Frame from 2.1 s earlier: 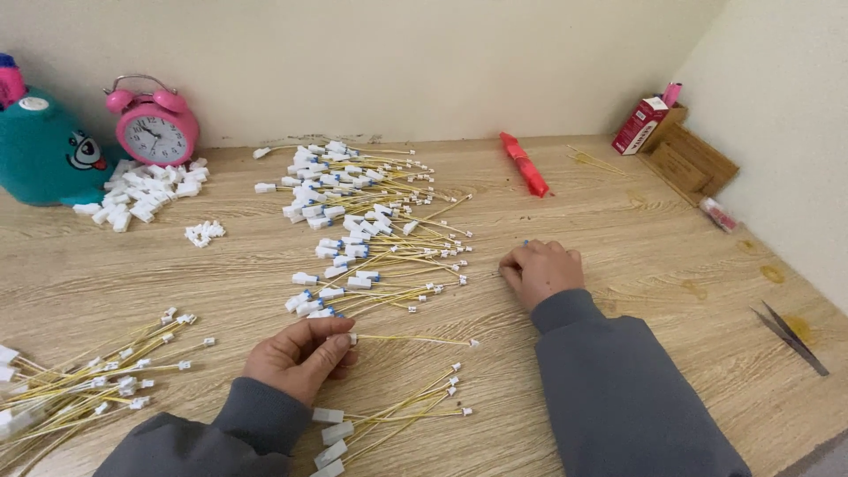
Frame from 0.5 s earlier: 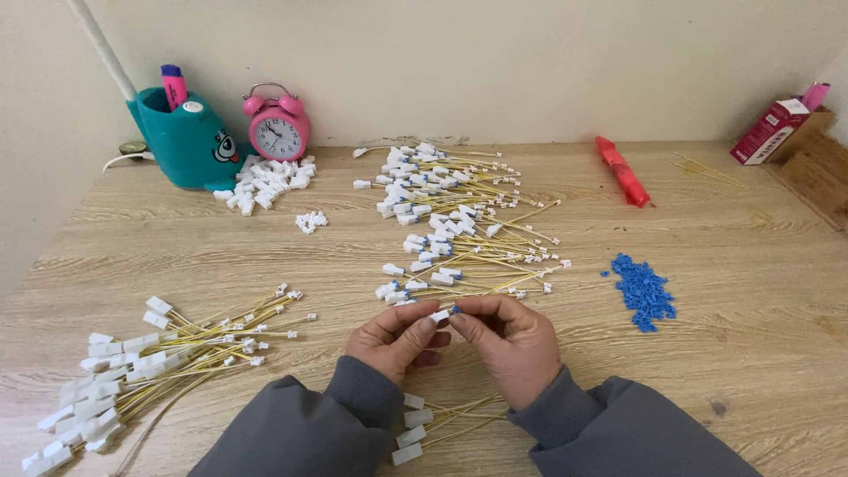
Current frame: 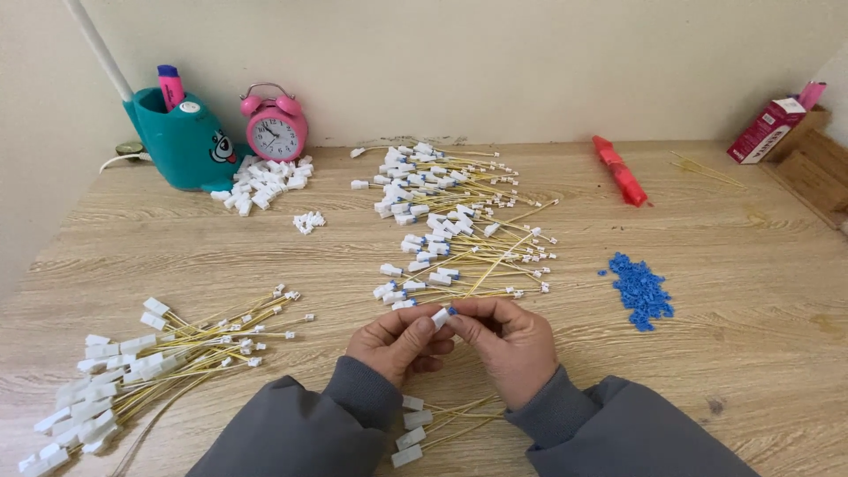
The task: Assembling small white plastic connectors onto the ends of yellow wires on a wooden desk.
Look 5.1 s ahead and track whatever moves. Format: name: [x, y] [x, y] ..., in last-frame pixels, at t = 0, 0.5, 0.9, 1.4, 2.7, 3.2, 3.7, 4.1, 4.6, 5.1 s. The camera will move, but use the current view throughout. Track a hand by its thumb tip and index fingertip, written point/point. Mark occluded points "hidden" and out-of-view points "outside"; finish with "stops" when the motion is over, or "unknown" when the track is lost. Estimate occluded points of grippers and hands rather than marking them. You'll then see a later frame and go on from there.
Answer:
yellow wire with white connectors: [485, 276] [481, 279] [488, 285] [462, 303] hidden hidden hidden hidden hidden hidden
yellow wire with white connectors: [461, 413] [461, 413] [461, 413] [448, 406] [464, 305] [452, 307] [474, 291] [453, 312] [467, 312] hidden
yellow wire with white connectors: [458, 408] [458, 408] [458, 408] [458, 408] [458, 408] [458, 408] [458, 408] [458, 408] [458, 408] [473, 330]
small blue plastic clip: [450, 310] [444, 308] [440, 311] [430, 308] hidden hidden hidden hidden hidden hidden
small blue plastic clip: hidden hidden hidden hidden hidden hidden [447, 310] [444, 312] [428, 305] hidden
left hand: [425, 328]/[436, 312] [419, 322]/[431, 308] [420, 321]/[430, 307] [403, 302]/[406, 291] [404, 311]/[421, 302] [425, 327]/[431, 309] [426, 328]/[433, 310] [424, 327]/[429, 311] [412, 308]/[419, 298] [435, 343]/[443, 325]
right hand: [453, 323]/[456, 307] [454, 328]/[447, 307] [452, 332]/[445, 312] [444, 427]/[444, 400] [596, 267]/[594, 273] [461, 316]/[457, 306] [459, 320]/[451, 308] [458, 329]/[445, 308] [430, 386]/[436, 366] [459, 342]/[452, 325]

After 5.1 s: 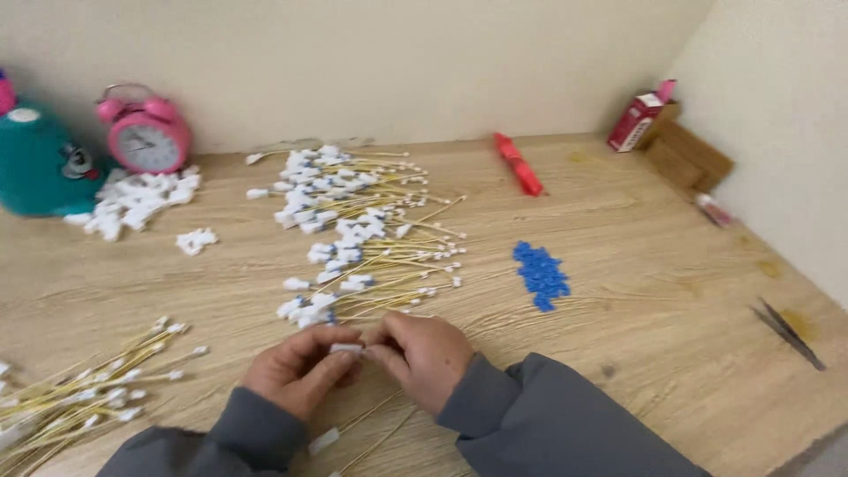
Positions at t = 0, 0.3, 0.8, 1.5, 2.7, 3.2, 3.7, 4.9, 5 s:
yellow wire with white connectors: [360, 348] [384, 341] [387, 342] [365, 325] [344, 329] [336, 337] [358, 327] hidden hidden
yellow wire with white connectors: [368, 412] [368, 412] [368, 412] [368, 412] [368, 412] [368, 412] [368, 412] [386, 337] [386, 338]
small blue plastic clip: hidden hidden hidden [416, 277] [353, 327] [346, 331] [334, 320] hidden hidden
left hand: [349, 357]/[357, 337] [331, 340]/[334, 329] [333, 337]/[337, 328] [318, 328]/[324, 321] [326, 335]/[344, 334] [325, 331]/[336, 338] [310, 313]/[317, 319] [333, 341]/[339, 335] [333, 341]/[337, 334]
right hand: [371, 354]/[364, 336] [520, 250]/[510, 237] [512, 248]/[510, 245] [417, 288]/[420, 280] [359, 344]/[355, 323] [355, 346]/[344, 331] [349, 392]/[335, 349] [534, 245]/[510, 245] [522, 248]/[516, 246]

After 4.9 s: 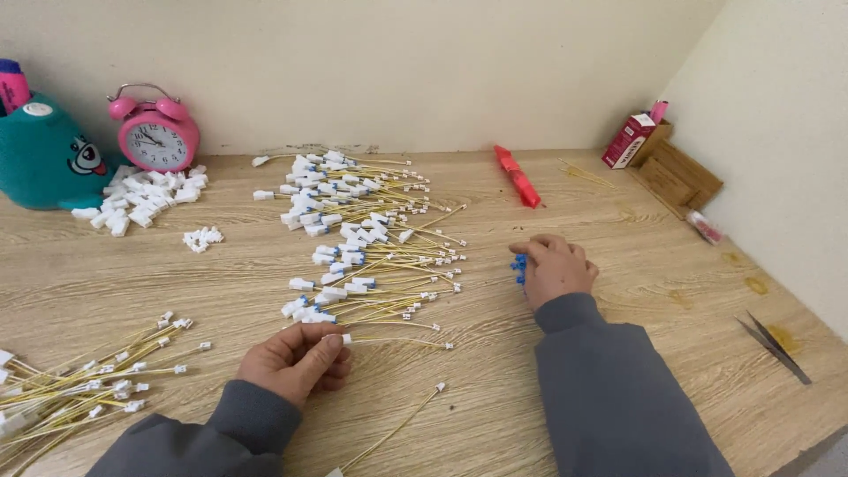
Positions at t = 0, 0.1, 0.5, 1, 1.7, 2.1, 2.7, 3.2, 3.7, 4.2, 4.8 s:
yellow wire with white connectors: [390, 338] [390, 338] [395, 339] [348, 333] [342, 337] [345, 337] [376, 304] [371, 306] [373, 297] [369, 309] [400, 318]
yellow wire with white connectors: [390, 432] [390, 432] [390, 432] [390, 432] [390, 432] [390, 432] [390, 432] [390, 432] [390, 432] [390, 432] [366, 399]
small blue plastic clip: hidden hidden hidden hidden hidden [366, 328] [368, 326] [362, 324] [357, 322] [352, 328] [340, 328]
left hand: [333, 343]/[339, 337] [333, 342]/[337, 335] [334, 344]/[341, 335] [329, 334]/[334, 330] [333, 341]/[339, 326] [331, 343]/[340, 328] [345, 353]/[345, 328] [344, 354]/[347, 327] [335, 349]/[341, 323] [334, 349]/[340, 326] [319, 335]/[320, 309]
right hand: [532, 255]/[509, 254] [520, 257]/[514, 255] [512, 260]/[512, 268] [389, 324]/[390, 322] [375, 338]/[365, 327] [371, 338]/[366, 321] [371, 335]/[368, 320] [370, 333]/[363, 320] [367, 334]/[356, 319] [363, 342]/[351, 327] [364, 390]/[375, 385]

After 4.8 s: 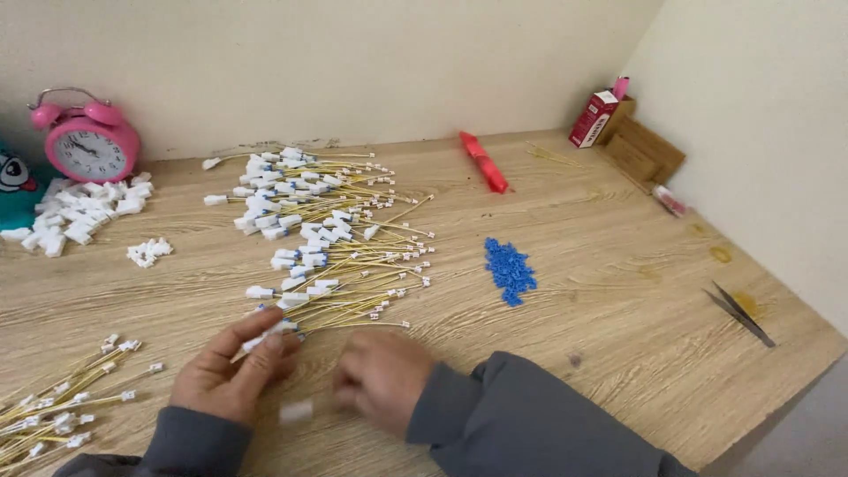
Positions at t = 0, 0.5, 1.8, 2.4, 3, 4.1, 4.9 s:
yellow wire with white connectors: [331, 405] [344, 347] [346, 336] [344, 335] [365, 302] [354, 297] [310, 324]
small blue plastic clip: hidden hidden hidden [359, 316] [328, 334] [321, 330] [293, 340]
left hand: [276, 344]/[277, 316] [292, 353]/[302, 345] [289, 347]/[300, 336] [286, 348]/[293, 332] [289, 351]/[305, 329] [299, 352]/[318, 330] unknown
right hand: [326, 397]/[340, 389] [487, 245]/[480, 242] [406, 278]/[411, 277] [362, 329]/[355, 301] [337, 347]/[330, 323] [332, 345]/[323, 319] [181, 315]/[175, 302]

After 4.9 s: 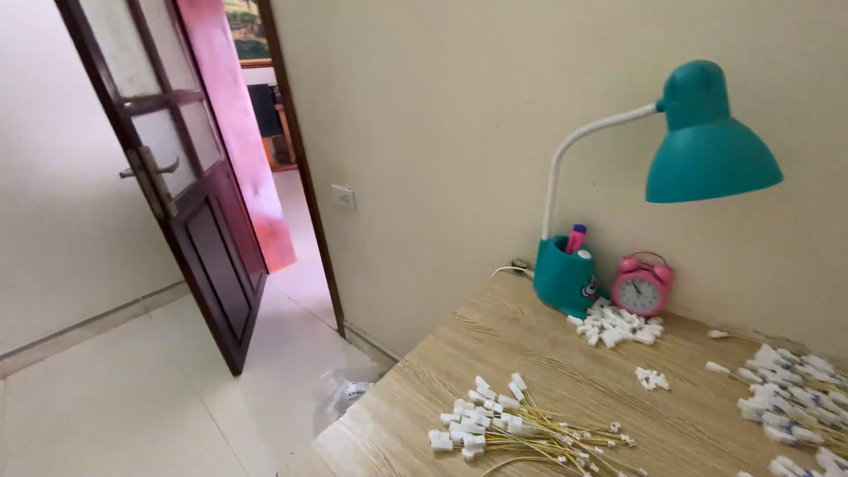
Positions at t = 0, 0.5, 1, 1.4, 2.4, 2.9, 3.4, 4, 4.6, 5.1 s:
pile of yellow wires with blue-clipped white connectors: [798, 401] [798, 401] [798, 401] [798, 401] [770, 448] [736, 399] [746, 410] stops
bundle of yellow wires with plain white connectors: [517, 427] [517, 427] [517, 427] [517, 427] [517, 427] [473, 436] [479, 435] outside outside outside
right hand: [620, 430]/[612, 415] outside outside outside outside [712, 444]/[703, 432] outside outside outside outside

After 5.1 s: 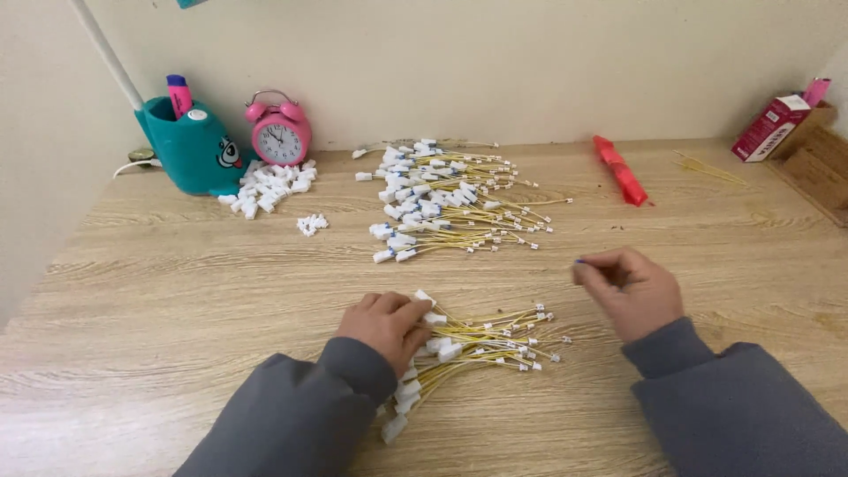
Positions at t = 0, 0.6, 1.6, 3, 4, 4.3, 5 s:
yellow wire with white connectors: hidden [462, 334] [454, 298] [449, 320] [458, 318] [473, 315] [472, 315]
bundle of yellow wires with plain white connectors: [453, 350] [437, 375] stops
small blue plastic clip: [579, 262] [470, 282] [465, 302] hidden [443, 316] [448, 310] [448, 310]
left hand: [430, 330]/[428, 300] [437, 338]/[441, 317] [425, 313]/[424, 290] [441, 328]/[433, 324] [426, 319]/[431, 311] stops
right hand: [580, 269]/[583, 267] [472, 293]/[472, 273] [461, 313]/[466, 299] [446, 332]/[439, 294] [450, 327]/[441, 302] [455, 320]/[444, 297] [455, 322]/[449, 301]

